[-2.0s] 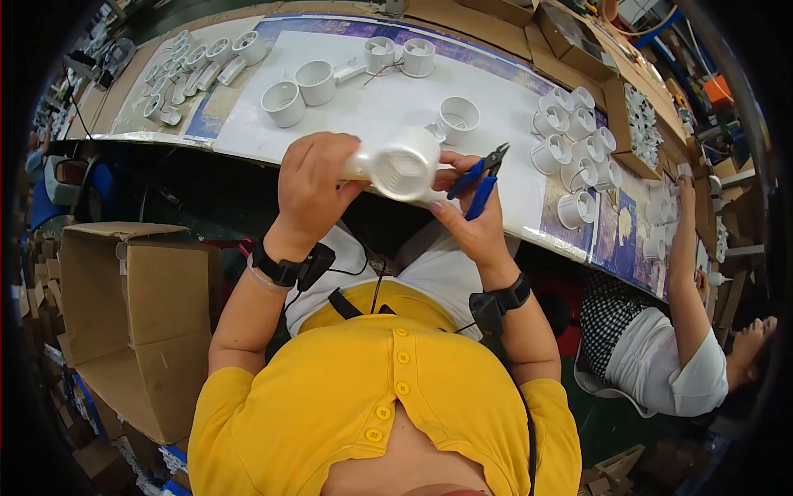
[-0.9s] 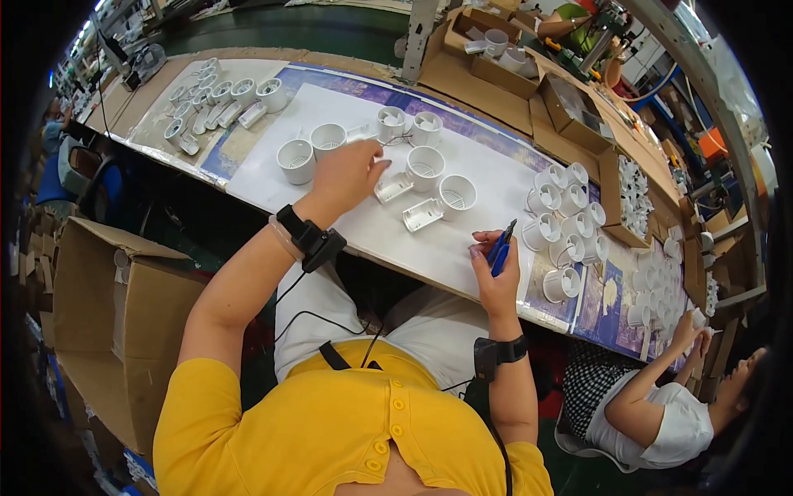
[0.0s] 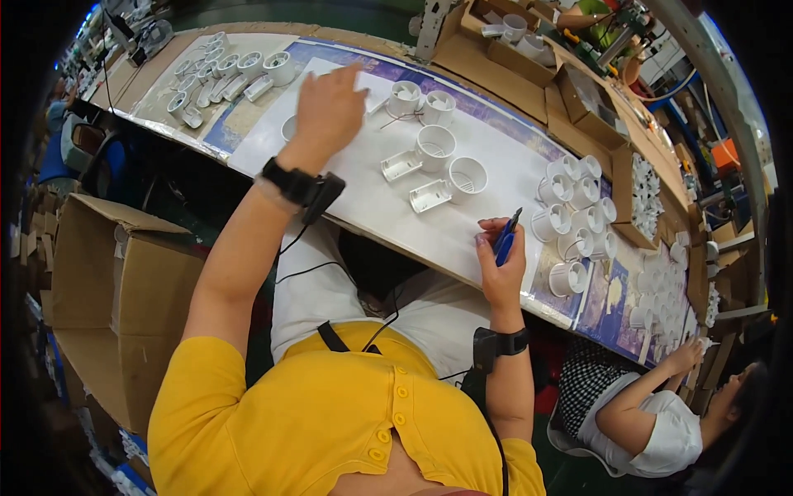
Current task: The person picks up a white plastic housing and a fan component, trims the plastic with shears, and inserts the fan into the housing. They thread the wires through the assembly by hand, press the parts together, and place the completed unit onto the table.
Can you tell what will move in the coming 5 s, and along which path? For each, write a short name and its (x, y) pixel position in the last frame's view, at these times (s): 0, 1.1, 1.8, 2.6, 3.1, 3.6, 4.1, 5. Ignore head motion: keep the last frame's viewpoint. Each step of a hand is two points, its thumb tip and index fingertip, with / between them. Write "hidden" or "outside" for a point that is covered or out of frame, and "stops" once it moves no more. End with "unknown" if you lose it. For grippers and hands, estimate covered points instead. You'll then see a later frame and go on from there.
white plastic housing with handle: hidden (405, 216) (364, 188) (354, 184) (339, 178) (332, 176) (327, 173) (319, 168)
blue-handled shears: (507, 237) (491, 217) (440, 228) (381, 201) hidden hidden hidden hidden
left hand: (367, 95)/(359, 67) (386, 250)/(397, 161) (316, 149)/(377, 150) (316, 150)/(369, 146) (312, 149)/(364, 144) (306, 151)/(356, 143) unknown
right hand: (481, 239)/(493, 224) (451, 231)/(459, 210) (446, 243)/(454, 204) (422, 223)/(419, 211) (403, 229)/(400, 214) (396, 224)/(376, 201) (388, 219)/(383, 205) (376, 218)/(375, 202)

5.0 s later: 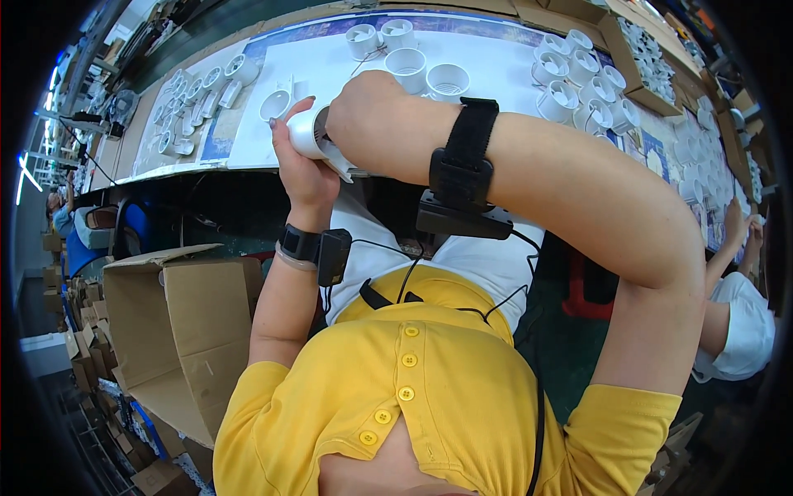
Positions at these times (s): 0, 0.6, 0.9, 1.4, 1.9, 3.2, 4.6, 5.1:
white plastic housing with handle: (310, 135) (301, 139) (287, 140) (280, 142) (329, 149) (371, 157) (427, 153) (420, 148)
blue-handled shears: hidden (396, 172) (428, 191) (444, 188) (439, 168) (408, 148) (492, 132) (499, 139)
left hand: (267, 125)/(308, 98) (253, 124)/(296, 99) (273, 119)/(283, 98) (287, 124)/(293, 114) (282, 114)/(337, 111) (327, 118)/(385, 115) (429, 193)/(427, 157) (383, 162)/(385, 130)
right hand: (366, 151)/(362, 139) (439, 187)/(407, 161) (455, 209)/(421, 178) (453, 211)/(428, 181) (431, 194)/(418, 164) (379, 190)/(384, 125) (449, 173)/(460, 122) (457, 178)/(473, 125)

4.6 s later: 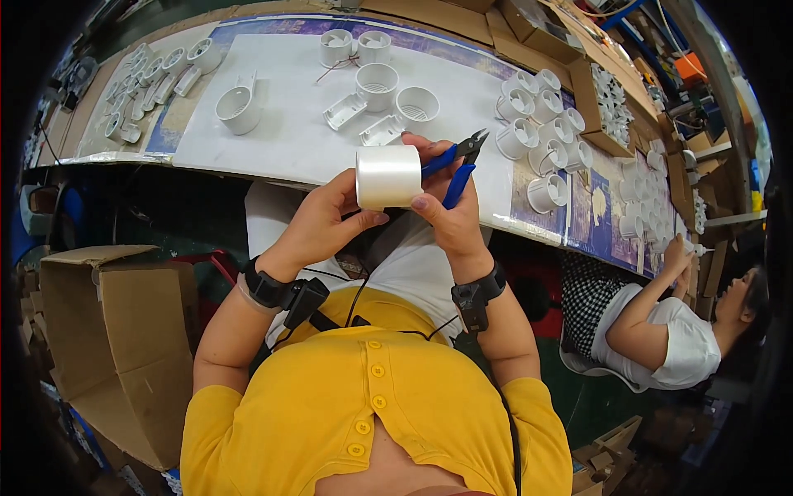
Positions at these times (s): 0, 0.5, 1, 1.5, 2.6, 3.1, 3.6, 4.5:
white plastic housing with handle: (388, 177) (383, 172) (389, 173) (392, 161) (307, 118) (298, 90) stops
white plastic housing with handle: (238, 109) (238, 109) (238, 109) (238, 109) (238, 109) (238, 109) (238, 109) (339, 194)
blue-handled shears: (458, 165) (463, 172) (464, 177) (472, 163) (495, 160) (490, 165) (488, 173) (436, 156)
left hand: (384, 217)/(385, 179) (339, 179)/(350, 148) (338, 176)/(349, 157) (360, 193)/(353, 163) (291, 158)/(321, 148) (284, 115)/(283, 116) (247, 106)/(209, 88) (346, 239)/(329, 130)
right hand: (410, 201)/(426, 149) (417, 207)/(439, 154) (405, 208)/(435, 159) (428, 187)/(442, 146) (479, 163)/(474, 143) (470, 174)/(470, 154) (465, 182)/(467, 159) (410, 167)/(403, 147)

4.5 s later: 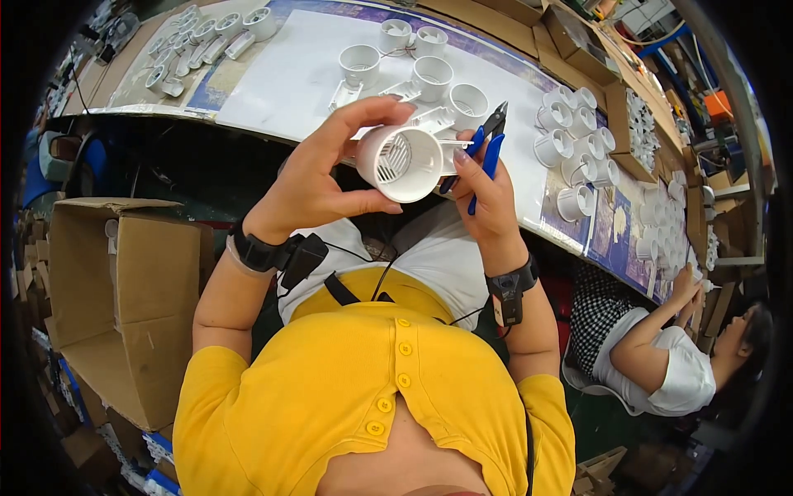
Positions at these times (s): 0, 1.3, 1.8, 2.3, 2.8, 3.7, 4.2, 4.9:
white plastic housing with handle: (403, 162) (357, 145) (345, 144) (328, 141) (320, 137) (308, 134) (307, 135) (299, 139)
blue-handled shears: (483, 149) (383, 153) (398, 133) (412, 114) (426, 97) (413, 101) (407, 89) (356, 127)
left hand: (395, 210)/(396, 105) (314, 113)/(370, 106) (313, 114)/(362, 104) (303, 114)/(351, 105) (296, 112)/(346, 102) (283, 117)/(333, 103) (278, 118)/(325, 100) (255, 118)/(305, 100)
right hand: (459, 155)/(453, 137) (420, 163)/(418, 144) (420, 167)/(418, 161) (398, 158)/(394, 151) (396, 160)/(392, 150) (384, 165)/(377, 150) (379, 165)/(361, 138) (391, 151)/(394, 131)

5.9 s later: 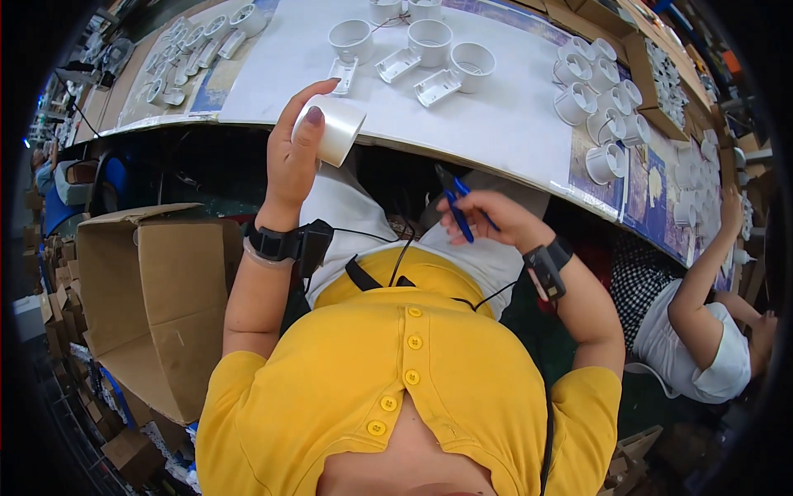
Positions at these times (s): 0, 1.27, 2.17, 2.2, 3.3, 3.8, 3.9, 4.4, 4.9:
white plastic housing with handle: (331, 130) (399, 96) (414, 83) (416, 83) (456, 134) (458, 160) (460, 149) (474, 132) (475, 134)
blue-handled shears: (455, 201) (528, 125) (494, 40) stops
left hand: (310, 110)/(329, 85) (411, 124)/(386, 82) (410, 117)/(391, 69) (411, 118)/(392, 68) (441, 168)/(443, 111) (430, 155)/(452, 108) (424, 145)/(451, 104) (417, 126)/(409, 66) (434, 138)/(429, 91)
right hand: (455, 210)/(439, 212) (508, 128)/(526, 109) (488, 39)/(504, 28) (489, 39)/(504, 26) (449, 171)/(470, 97) (477, 168)/(480, 97) (490, 149)/(490, 91) (474, 167)/(494, 108) (475, 165)/(494, 109)

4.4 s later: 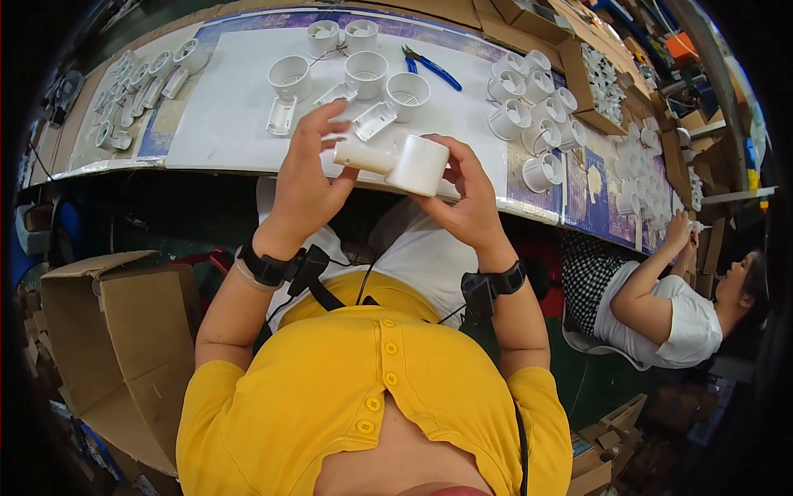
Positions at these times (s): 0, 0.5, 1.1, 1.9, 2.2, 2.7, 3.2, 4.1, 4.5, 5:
white plastic housing with handle: (411, 164) (412, 164) (429, 156) (388, 169) (378, 156) (359, 135) (358, 123) (355, 123) (372, 127) (413, 139)
white round fan component with wires: (541, 172) (541, 172) (541, 172) (541, 172) (519, 172) (476, 151) (470, 165) (436, 173) (414, 176) (466, 177)
left hand: (357, 163)/(346, 106) (374, 173)/(366, 127) (353, 155)/(354, 112) (358, 151)/(391, 156) (345, 143)/(384, 150) (323, 130)/(367, 141) (318, 127)/(355, 117) (327, 139)/(343, 116) (352, 150)/(358, 118) (405, 167)/(396, 128)
right hand: (414, 196)/(430, 137) (414, 192)/(429, 136) (422, 185)/(445, 119) (536, 174)/(577, 158) (505, 185)/(528, 157) (462, 174)/(485, 136) (456, 166)/(474, 133) (437, 184)/(418, 156) (416, 196)/(403, 158) (445, 198)/(455, 150)

